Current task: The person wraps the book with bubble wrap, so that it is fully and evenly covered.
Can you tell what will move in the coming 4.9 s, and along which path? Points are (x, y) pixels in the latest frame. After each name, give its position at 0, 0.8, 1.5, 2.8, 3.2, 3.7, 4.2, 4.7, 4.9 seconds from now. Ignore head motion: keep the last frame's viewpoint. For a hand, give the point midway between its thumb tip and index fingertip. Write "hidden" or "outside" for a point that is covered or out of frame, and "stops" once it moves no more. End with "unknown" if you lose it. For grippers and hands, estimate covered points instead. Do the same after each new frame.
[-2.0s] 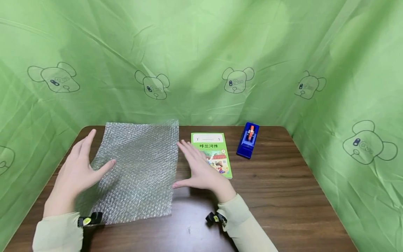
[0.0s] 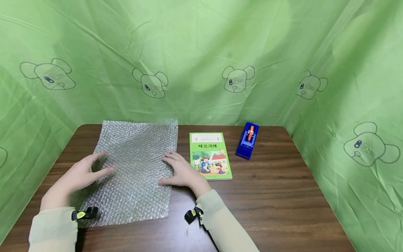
clear bubble wrap sheet: (132, 168) (132, 167) (138, 166) (143, 162) stops
left hand: (106, 161) (108, 171) (115, 168) (116, 163) (118, 164) (121, 166) (123, 166) (122, 163) (120, 162)

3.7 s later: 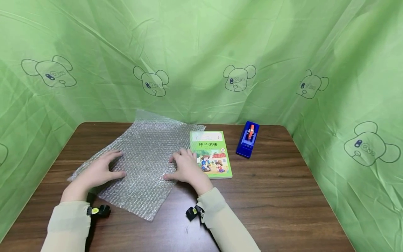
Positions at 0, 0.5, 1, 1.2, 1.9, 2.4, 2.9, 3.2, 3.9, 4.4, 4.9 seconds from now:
right hand: (164, 171) (162, 169) (162, 169) (162, 169) (161, 169) (164, 168) (188, 155) (204, 147) (220, 150) (220, 152) (218, 153)

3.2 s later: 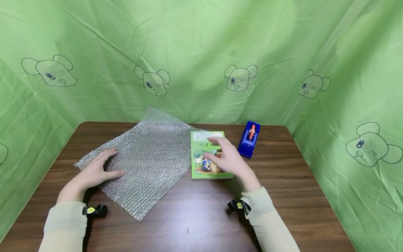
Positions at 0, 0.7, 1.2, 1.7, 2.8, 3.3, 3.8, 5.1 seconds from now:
right hand: (205, 147) (221, 149) stops

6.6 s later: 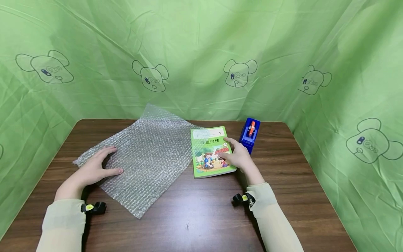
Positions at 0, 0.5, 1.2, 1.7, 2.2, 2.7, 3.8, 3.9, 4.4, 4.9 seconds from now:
clear bubble wrap sheet: (147, 156) (147, 156) (147, 156) (147, 156) (147, 156) (162, 157) (171, 157) stops
green illustrated book: (212, 151) (214, 148) (229, 142) (231, 138) (232, 130) (233, 128) (199, 138) (196, 140) (185, 143) (176, 150)
left hand: (116, 160) (116, 160) (115, 160) (116, 160) (116, 160) (130, 160) (138, 163) stops
right hand: (220, 146) (224, 141) (240, 133) (244, 129) (246, 124) (249, 121) (211, 131) (208, 133) (197, 138) (188, 144)

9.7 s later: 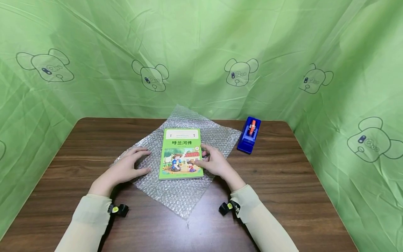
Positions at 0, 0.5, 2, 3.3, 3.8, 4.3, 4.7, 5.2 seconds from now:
right hand: (196, 154) (196, 154) (195, 175) (198, 181) (198, 181) (201, 180) (203, 177) (203, 171)

